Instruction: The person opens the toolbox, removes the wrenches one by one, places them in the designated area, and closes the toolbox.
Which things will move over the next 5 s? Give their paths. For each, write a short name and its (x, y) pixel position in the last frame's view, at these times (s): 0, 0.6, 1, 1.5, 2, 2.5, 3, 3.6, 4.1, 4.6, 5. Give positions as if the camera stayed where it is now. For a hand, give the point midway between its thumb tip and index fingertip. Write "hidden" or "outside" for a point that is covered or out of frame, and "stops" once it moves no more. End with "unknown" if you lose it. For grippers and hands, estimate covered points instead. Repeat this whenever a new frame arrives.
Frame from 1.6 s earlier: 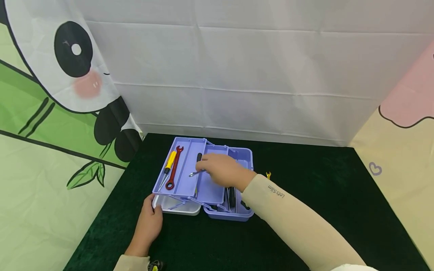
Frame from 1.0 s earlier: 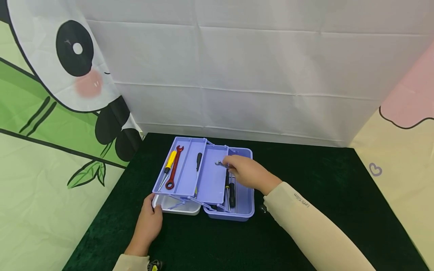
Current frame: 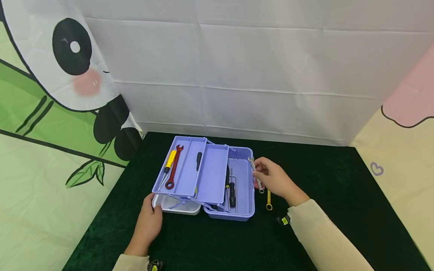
small silver wrench: (256, 175) (272, 177) (277, 185) (278, 189) stops
right hand: (247, 168) (265, 171) (271, 178) (274, 184) (272, 185) (272, 186) (272, 187) (270, 177) (254, 165) (227, 153) (205, 150)

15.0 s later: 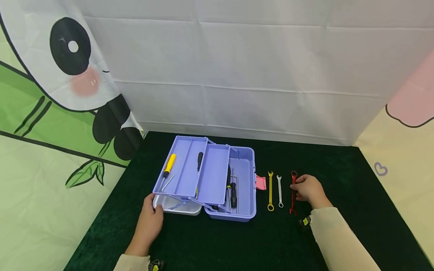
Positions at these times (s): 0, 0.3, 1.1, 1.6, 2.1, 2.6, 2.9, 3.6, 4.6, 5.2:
red wrench: (294, 193) (294, 194) (296, 202) stops
left hand: (152, 197) (152, 197) (151, 198) (151, 197) (151, 198) (151, 197) (151, 197) (155, 195) (160, 185) (164, 186)
right hand: (287, 185) (287, 185) (267, 183) (255, 191) (242, 199) (241, 198) (241, 198) (242, 198) (242, 199) (239, 203)

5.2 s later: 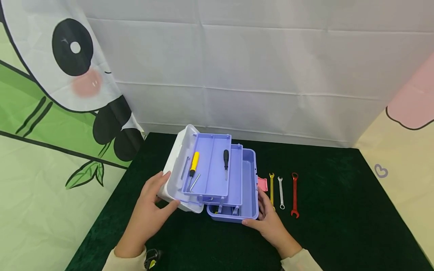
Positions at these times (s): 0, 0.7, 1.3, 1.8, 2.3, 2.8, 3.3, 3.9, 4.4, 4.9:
purple toolbox with white lid: (216, 178) (221, 177) (226, 177) (230, 177) (231, 178) (233, 180) stops
left hand: (170, 185) (191, 183) (210, 187) (227, 193) (241, 201) (248, 209) (250, 212) (250, 214) (248, 208) (220, 191)

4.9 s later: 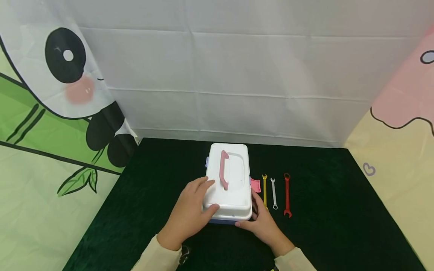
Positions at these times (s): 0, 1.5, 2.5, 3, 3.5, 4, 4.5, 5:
left hand: (212, 193) (204, 190) (201, 192) unknown
right hand: (237, 202) (259, 186) (255, 179) (252, 177) (243, 175) stops

